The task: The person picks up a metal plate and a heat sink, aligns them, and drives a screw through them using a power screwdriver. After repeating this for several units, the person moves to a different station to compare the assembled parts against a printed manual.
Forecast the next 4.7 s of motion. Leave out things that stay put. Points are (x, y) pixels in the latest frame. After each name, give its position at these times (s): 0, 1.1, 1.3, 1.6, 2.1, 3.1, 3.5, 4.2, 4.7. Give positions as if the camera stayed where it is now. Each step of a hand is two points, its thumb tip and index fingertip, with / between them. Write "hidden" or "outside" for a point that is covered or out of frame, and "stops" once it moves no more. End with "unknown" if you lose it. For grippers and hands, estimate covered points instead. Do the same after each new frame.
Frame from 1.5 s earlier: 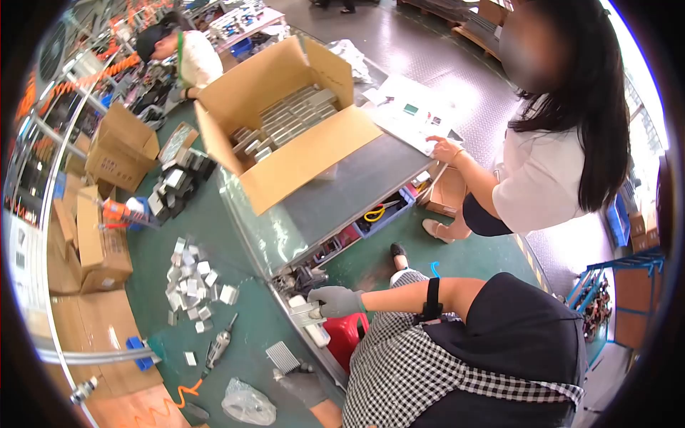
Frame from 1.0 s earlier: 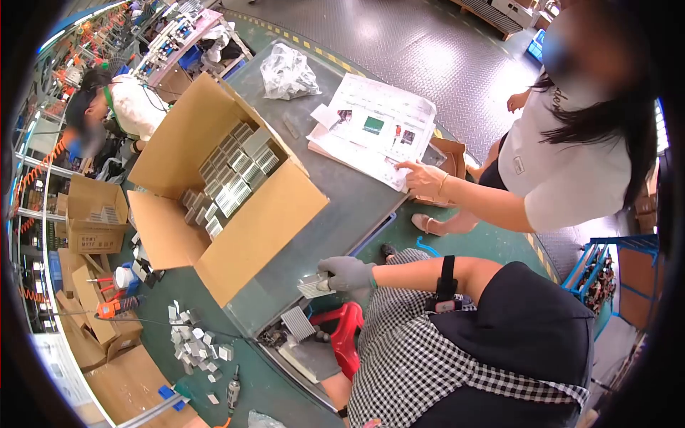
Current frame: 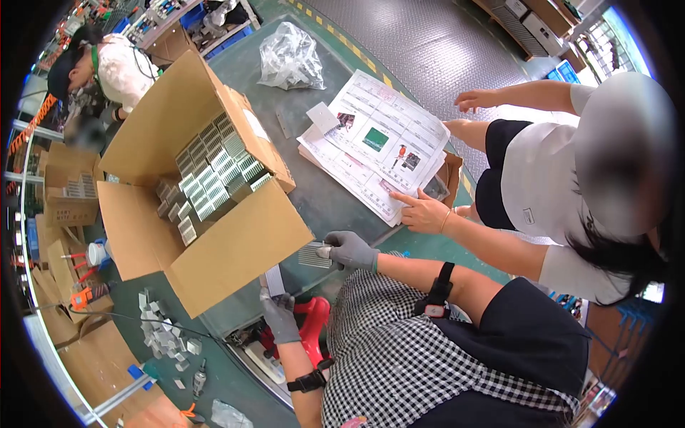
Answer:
right hand: (319, 251)/(324, 252) (320, 255)/(323, 250) (322, 253)/(325, 249) (320, 256)/(324, 251) (320, 257)/(323, 252) (326, 263)/(325, 256) stops

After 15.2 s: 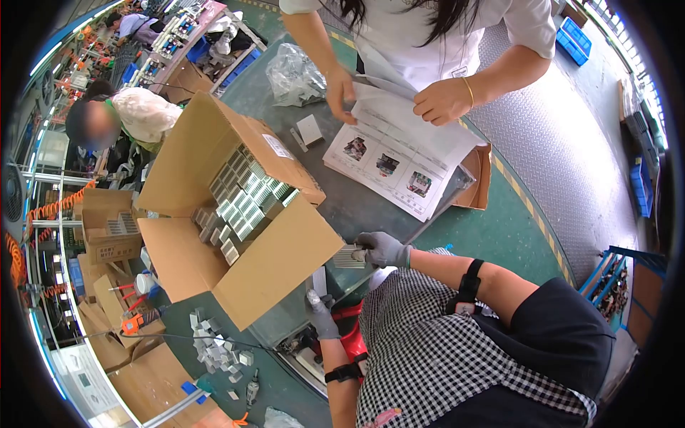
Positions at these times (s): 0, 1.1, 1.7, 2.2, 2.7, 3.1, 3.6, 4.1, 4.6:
right hand: (355, 254)/(356, 249) (355, 254)/(358, 249) (355, 254)/(355, 248) (357, 245)/(356, 243) (362, 242)/(361, 239) (363, 243)/(359, 239) (362, 245)/(361, 240) (363, 256)/(354, 239) (360, 258)/(354, 242)

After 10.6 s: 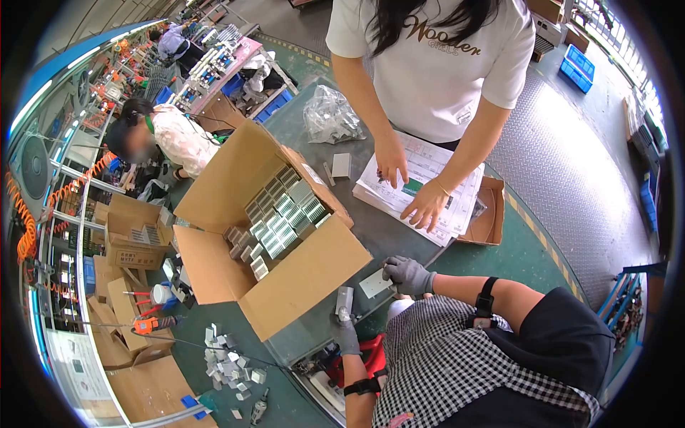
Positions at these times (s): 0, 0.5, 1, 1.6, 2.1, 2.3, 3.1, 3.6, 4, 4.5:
finned aluminum heat sink: (345, 301) (345, 300) (346, 300) (346, 300) (344, 300) (344, 300) (319, 359) outside stops
finned aluminum heat sink: (375, 284) (375, 283) (376, 283) (376, 283) (379, 279) (374, 281) (346, 328) (307, 425) outside outside
left hand: (341, 308)/(341, 308) (343, 308)/(341, 307) (343, 308)/(341, 307) (345, 307)/(343, 308) (357, 314)/(331, 305) (355, 310)/(331, 304) (321, 369)/(318, 359) outside outside outside
right hand: (395, 285)/(387, 276) (396, 286)/(387, 276) (396, 286)/(388, 276) (395, 286)/(389, 277) (396, 282)/(377, 263) (390, 285)/(375, 266) (357, 329)/(348, 318) (313, 426)/(308, 416) outside/(299, 425) outside/(288, 427)

